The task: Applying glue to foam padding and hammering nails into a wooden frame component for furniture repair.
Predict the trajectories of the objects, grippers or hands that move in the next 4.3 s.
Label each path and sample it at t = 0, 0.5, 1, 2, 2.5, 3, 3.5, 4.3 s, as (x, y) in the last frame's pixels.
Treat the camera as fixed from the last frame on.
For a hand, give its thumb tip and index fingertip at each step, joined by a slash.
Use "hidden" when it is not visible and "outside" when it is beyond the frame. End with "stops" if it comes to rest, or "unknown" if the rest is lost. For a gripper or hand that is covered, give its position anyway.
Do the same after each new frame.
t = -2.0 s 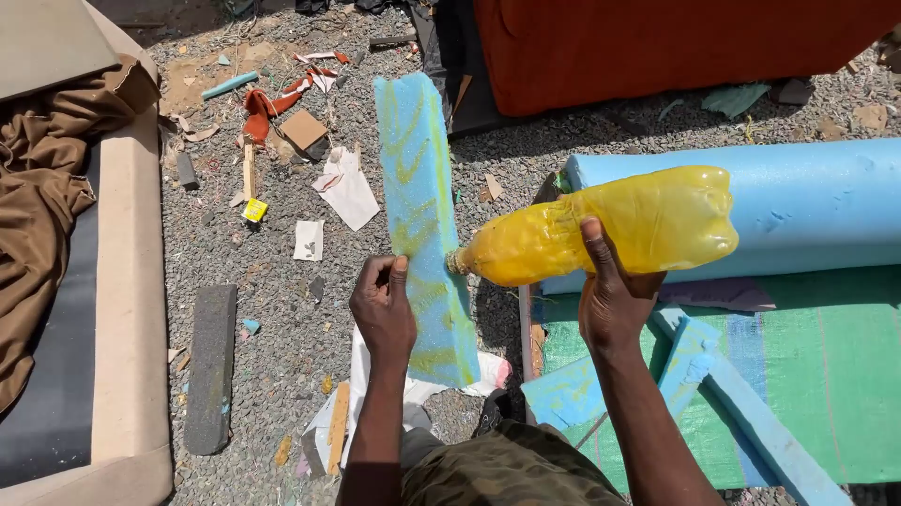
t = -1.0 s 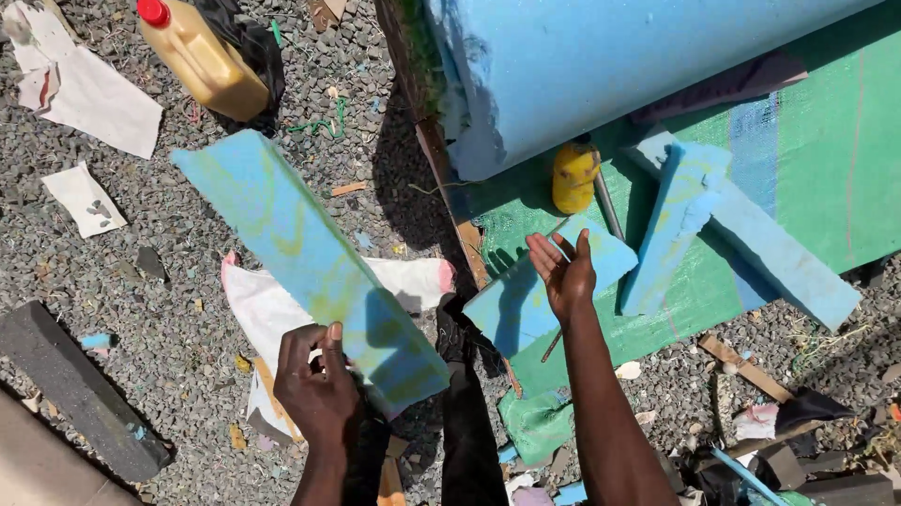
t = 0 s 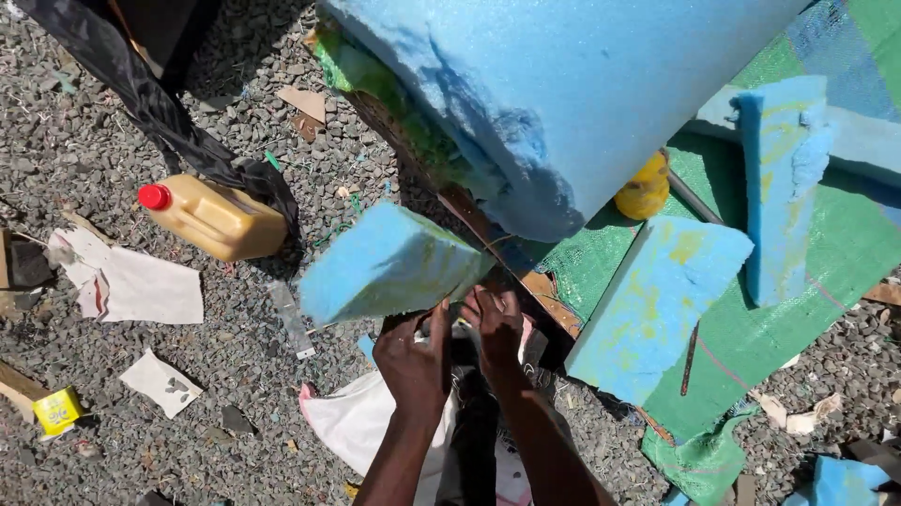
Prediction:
glue-streaked blue foam strip: (394, 267) (391, 244) (411, 260) (445, 254) (449, 264) (427, 240) (433, 228) (435, 226)
left hand: (432, 315)/(424, 316) (435, 260)/(429, 252) (432, 259)/(431, 264) (431, 306)/(424, 275) (423, 274)/(414, 254) (414, 248)/(423, 231) (412, 256)/(412, 237) (394, 258)/(390, 239)
right hand: (478, 288)/(482, 284) (459, 231)/(462, 220) (461, 322)/(453, 306) (485, 301)/(474, 287) (496, 298)/(491, 344) (440, 251)/(442, 289) (430, 286)/(463, 253) (466, 305)/(479, 266)

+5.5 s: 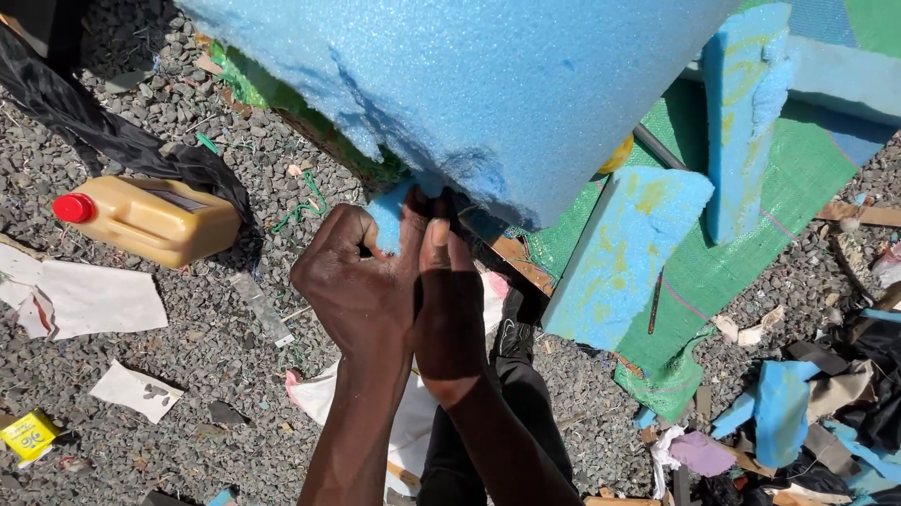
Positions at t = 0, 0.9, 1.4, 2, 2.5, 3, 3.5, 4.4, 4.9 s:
yellow plastic glue bottle: (617, 155) (617, 155) (617, 155) (617, 155) (617, 155) (617, 155) (610, 126) hidden hidden
glue-streaked blue foam strip: (391, 214) (391, 218) (398, 244) stops
blue foam strip with dark patch: (745, 124) (745, 124) (745, 124) (747, 118) (679, 359) (540, 417) (487, 433) hidden hidden
left hand: (409, 198)/(371, 272) (413, 256)/(382, 280) (463, 327)/(421, 287) (592, 412)/(566, 388) (644, 377)/(599, 328) (527, 410)/(484, 382) (491, 417)/(451, 404) unknown
right hand: (437, 255)/(422, 247) (455, 316)/(441, 275) (655, 287)/(651, 301) (720, 159)/(784, 133) (717, 431)/(650, 394) (661, 346)/(628, 302) (589, 161)/(619, 110) unknown

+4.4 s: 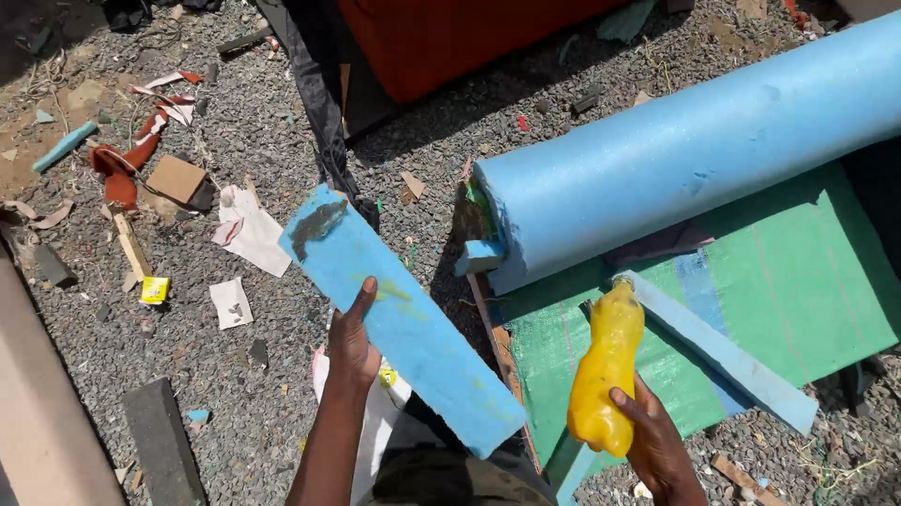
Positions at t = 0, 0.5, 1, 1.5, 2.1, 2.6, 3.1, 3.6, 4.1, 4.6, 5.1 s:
yellow plastic glue bottle: (607, 368) (618, 445) outside outside outside outside outside outside outside outside outside
blue foam strip with dark patch: (400, 320) (363, 343) (288, 436) (222, 435) (228, 456) (214, 477) (228, 442) (213, 410) (201, 415) (234, 391) (216, 394)
left hand: (368, 281)/(368, 280) (323, 340)/(335, 318) (264, 414)/(293, 394) (190, 440)/(232, 391) (179, 453)/(229, 412) (159, 471)/(216, 419) (198, 441)/(247, 421) (169, 417)/(223, 377) (179, 407)/(214, 409) (176, 406)/(217, 368) (164, 377)/(232, 345)
right hand: (607, 385)/(602, 359) outside/(656, 429) outside outside outside/(371, 489) outside outside outside outside/(441, 505) outside/(461, 486) outside/(450, 473)

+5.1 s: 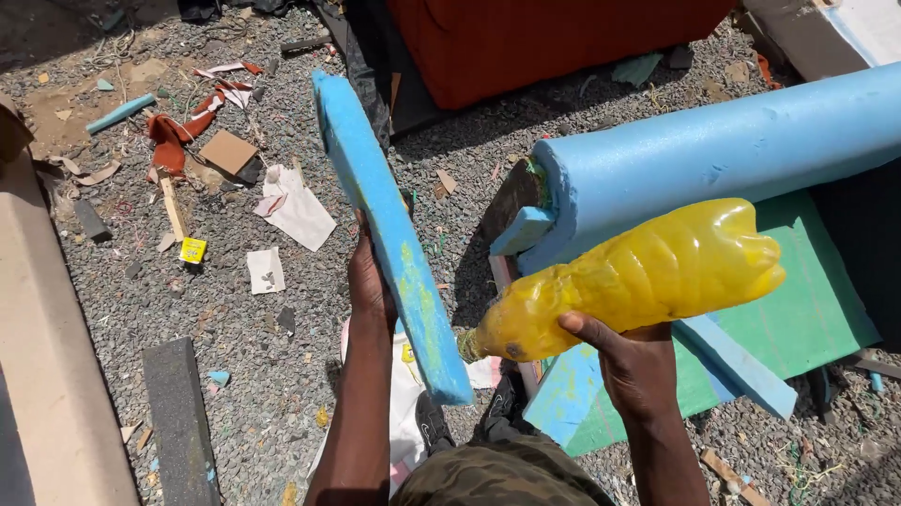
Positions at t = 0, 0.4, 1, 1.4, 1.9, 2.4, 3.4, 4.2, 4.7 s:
yellow plastic glue bottle: (631, 281) (585, 242) (605, 243) (619, 296) (638, 293) (639, 248) (670, 234) (653, 236) (633, 260)
blue foam strip with dark patch: (391, 239) (400, 280) (416, 274) (415, 258) (426, 247) (437, 247) (463, 245) (445, 245) (389, 235)
left hand: (360, 216)/(393, 214) (390, 237)/(412, 224) (408, 246)/(432, 236) (389, 256)/(413, 246) (415, 229)/(437, 227) (459, 187)/(471, 199) (440, 189)/(448, 219) (412, 190)/(409, 189) (344, 208)/(356, 211)
right hand: (573, 313)/(611, 262) (528, 257)/(563, 211) (555, 258)/(596, 215) (578, 308)/(615, 259) (601, 306)/(631, 265) (606, 252)/(629, 224) (592, 245)/(650, 194) (596, 245)/(649, 204) (597, 276)/(621, 244)

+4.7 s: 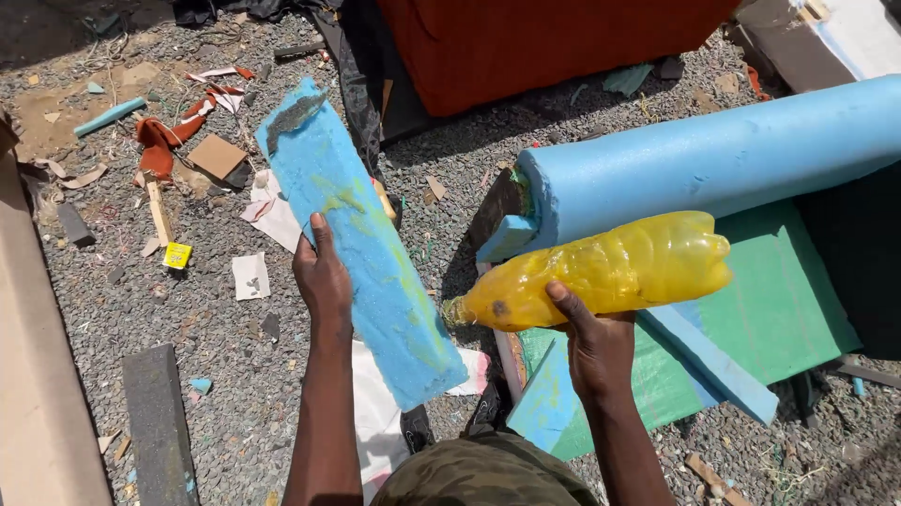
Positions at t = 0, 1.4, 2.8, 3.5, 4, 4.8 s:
yellow plastic glue bottle: (591, 275) (512, 318) (571, 338) (571, 302) stops
blue foam strip with dark patch: (360, 246) (357, 295) (398, 274) (374, 324) (337, 345) (349, 370)
left hand: (312, 219)/(329, 222) (361, 276)/(388, 267) (412, 292)/(398, 318) (389, 338)/(376, 367) (346, 354)/(339, 374) (357, 394)/(349, 403)
right hand: (559, 290)/(587, 257) (492, 325)/(498, 296) (582, 324)/(561, 333) (542, 304)/(539, 308) unknown

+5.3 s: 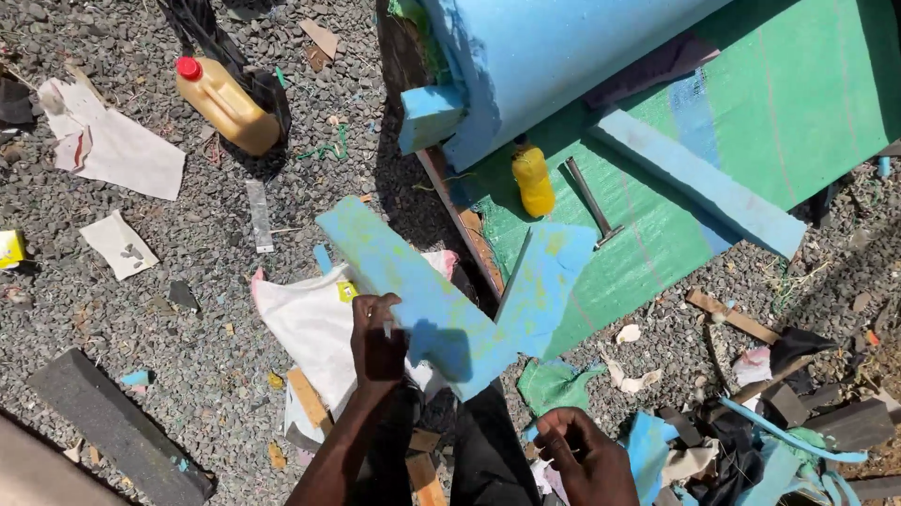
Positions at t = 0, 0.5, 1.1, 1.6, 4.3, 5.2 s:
blue foam strip with dark patch: (415, 295) (536, 261) (536, 250) (536, 250) hidden hidden
metal hammer: (591, 201) (591, 201) (611, 205) hidden outside outside
small yellow nail box: (10, 249) (10, 249) (10, 249) hidden (11, 245) (44, 219)
left hand: (391, 338)/(401, 306) (523, 311)/(518, 290) (458, 332)/(456, 331) (464, 376)/(458, 378) outside outside
right hand: (543, 422)/(539, 435) (650, 301)/(644, 310) (607, 181)/(609, 193) (559, 234)/(557, 236) outside outside

